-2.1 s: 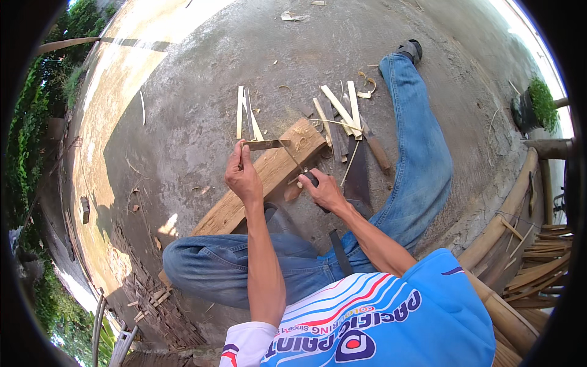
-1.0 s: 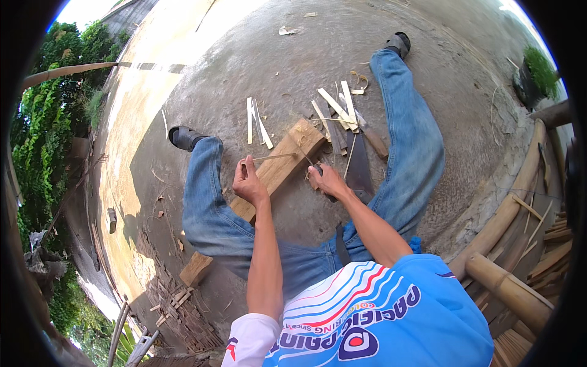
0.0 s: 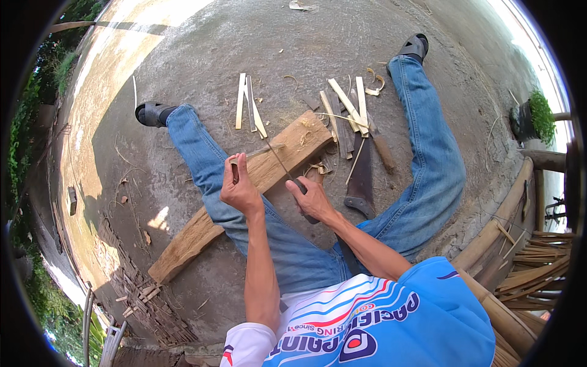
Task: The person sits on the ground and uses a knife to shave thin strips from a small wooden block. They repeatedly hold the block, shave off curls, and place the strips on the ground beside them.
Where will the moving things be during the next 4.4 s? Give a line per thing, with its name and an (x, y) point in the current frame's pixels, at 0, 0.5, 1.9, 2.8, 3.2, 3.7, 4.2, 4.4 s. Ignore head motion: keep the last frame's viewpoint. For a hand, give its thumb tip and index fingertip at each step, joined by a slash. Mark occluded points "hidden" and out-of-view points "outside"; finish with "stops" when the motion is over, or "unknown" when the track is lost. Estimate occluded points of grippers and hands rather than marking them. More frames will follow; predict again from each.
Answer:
long knife with black handle: (286, 172) (289, 171) (300, 148) (309, 151) (290, 161) (312, 104) (307, 138) (299, 146)
flat bamboo piece: (258, 152) (255, 152) (277, 174) (278, 167) (283, 172) (303, 154) (279, 145) (283, 145)
left hand: (241, 158)/(237, 156) (237, 157)/(233, 155) (272, 186)/(285, 184) (271, 181)/(280, 193) (277, 191)/(289, 188) (305, 179)/(293, 162) (287, 148)/(281, 138) (290, 150)/(284, 139)
right hand: (287, 185)/(294, 190) (293, 181)/(304, 187) (318, 167)/(322, 161) (315, 173)/(319, 168) (312, 171)/(318, 167) (303, 135)/(309, 136) (301, 161)/(307, 140) (302, 171)/(300, 151)

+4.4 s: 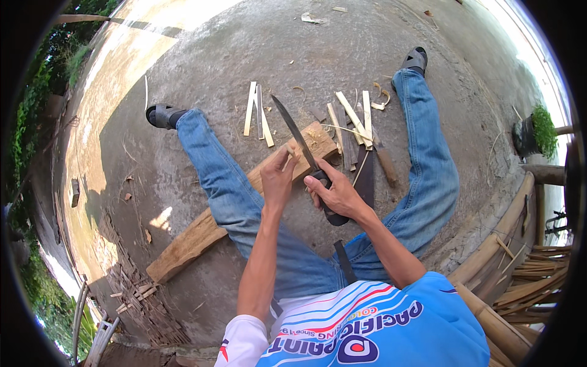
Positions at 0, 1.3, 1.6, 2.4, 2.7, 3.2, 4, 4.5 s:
long knife with black handle: (306, 154) (296, 150) (295, 147) (300, 162) (302, 167) (294, 167) (289, 178) (285, 178)
flat bamboo piece: (291, 152) (294, 154) (294, 151) (300, 163) (304, 167) (299, 167) (278, 170) (276, 173)
left hand: (297, 158)/(292, 147) (297, 156)/(296, 146) (297, 159)/(294, 147) (305, 83)/(298, 64) (287, 92)/(275, 75) (292, 169)/(294, 180) (248, 176)/(267, 179) (248, 178)/(267, 184)
right hand: (307, 178)/(307, 159) (305, 173)/(299, 151) (304, 172)/(299, 148) (309, 189)/(309, 161) (304, 188)/(310, 165) (305, 195)/(310, 190) (300, 201)/(308, 197) (304, 205)/(310, 199)

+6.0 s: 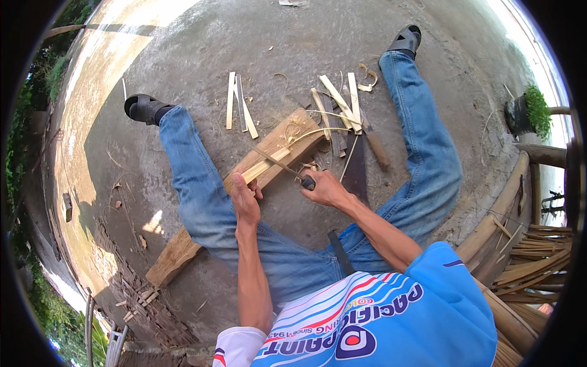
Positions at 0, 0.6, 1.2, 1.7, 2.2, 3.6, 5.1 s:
long knife with black handle: (284, 167) (311, 157) (302, 137) (318, 137) (286, 144) (282, 150) (278, 152)
flat bamboo piece: (263, 165) (268, 139) (276, 134) (261, 135) (273, 143) (278, 148) (274, 152)
left hand: (233, 175)/(255, 172) (240, 131)/(258, 131) (281, 137)/(271, 122) (267, 137)/(260, 129) (280, 147)/(273, 135) (282, 152)/(276, 138) (259, 151)/(247, 132)
right hand: (304, 184)/(306, 179) (310, 178)/(316, 184) (302, 164)/(303, 142) (317, 158)/(320, 139) (294, 168)/(288, 147) (290, 173)/(283, 152) (288, 176)/(285, 147)

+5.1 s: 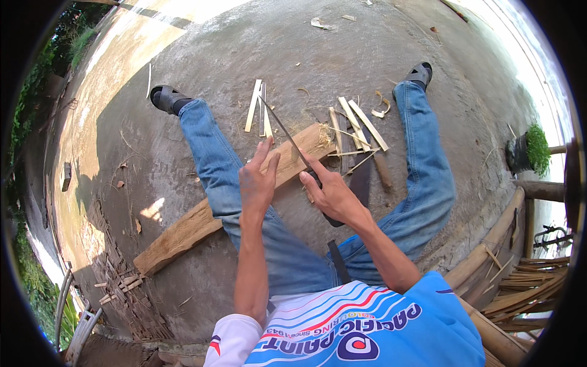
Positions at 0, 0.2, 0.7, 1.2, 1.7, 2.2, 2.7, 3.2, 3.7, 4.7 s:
long knife with black handle: (299, 154) (309, 156) (309, 173) (302, 146) (306, 156) (303, 174) (305, 151) (300, 153) (300, 154) (304, 163)
flat bamboo piece: (295, 154) (303, 156) (305, 165) (303, 139) (299, 143) (278, 162) (293, 150) (293, 152) (293, 152) (295, 157)
left hand: (282, 150)/(273, 131) (296, 73)/(284, 38) (320, 102)/(314, 78) (308, 141)/(299, 128) (301, 140)/(294, 128) (268, 168)/(260, 153) (293, 157)/(287, 143) (295, 157)/(289, 142) (295, 157)/(289, 142) (299, 75)/(292, 45)
right hand: (305, 177)/(305, 151) (305, 178)/(306, 150) (309, 187)/(313, 160) (305, 168)/(312, 153) (316, 175)/(325, 167) (305, 195)/(311, 189) (306, 171)/(302, 155) (306, 172)/(298, 157) (306, 172)/(298, 157) (305, 173)/(306, 152)

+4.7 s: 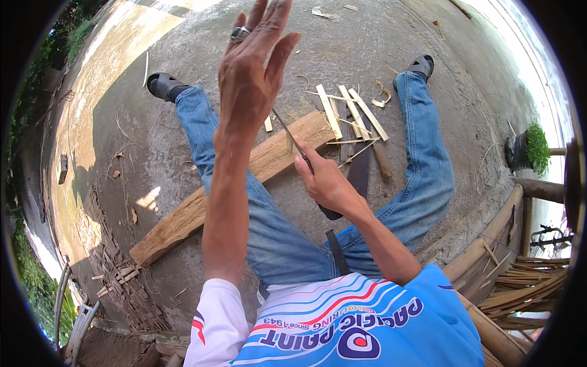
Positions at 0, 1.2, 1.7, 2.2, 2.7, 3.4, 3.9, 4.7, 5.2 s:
long knife with black handle: (299, 150) (292, 142) (292, 147) (295, 154) (288, 151) (288, 163) (294, 158) (306, 156) (308, 133)
flat bamboo piece: (290, 143) (293, 136) (289, 141) (298, 147) (277, 139) (283, 154) (284, 129) (274, 149) (288, 137)
left hand: (294, 59)/(287, 30) (291, 126)/(288, 135) (281, 132)/(282, 139) (289, 145)/(278, 151) (281, 134)/(272, 126) (301, 151)/(289, 153) (305, 126)/(290, 129) (281, 142)/(274, 133) (296, 141)/(289, 121)
right hand: (300, 159)/(301, 139) (296, 167)/(299, 143) (300, 168)/(299, 145) (297, 178)/(304, 177) (292, 171)/(299, 168) (290, 179)/(298, 178) (298, 179)/(303, 177) (304, 176)/(307, 181) (307, 156)/(304, 139)

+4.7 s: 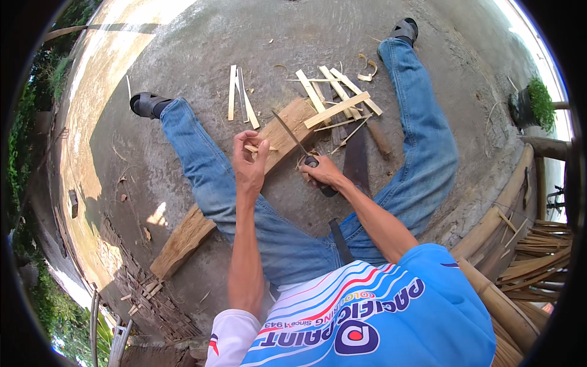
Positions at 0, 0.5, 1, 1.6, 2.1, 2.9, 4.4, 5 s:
long knife with black handle: (300, 146) (291, 127) (283, 133) (282, 132) (282, 133) (290, 125) (285, 117) (287, 121)
flat bamboo piece: (260, 149) (273, 133) (279, 132) (278, 132) (278, 129) (277, 129) (287, 112) (280, 111)
left hand: (266, 141)/(257, 133) (281, 137)/(271, 117) (283, 137)/(277, 117) (284, 136)/(280, 119) (285, 135)/(279, 115) (289, 49)/(281, 32) (283, 108)/(285, 120) (278, 112)/(284, 123)
right hand: (300, 167)/(305, 172) (293, 152)/(289, 133) (292, 152)/(281, 137) (292, 150)/(281, 136) (290, 150)/(280, 133) (293, 134)/(288, 115) (292, 144)/(292, 122) (295, 146)/(306, 142)

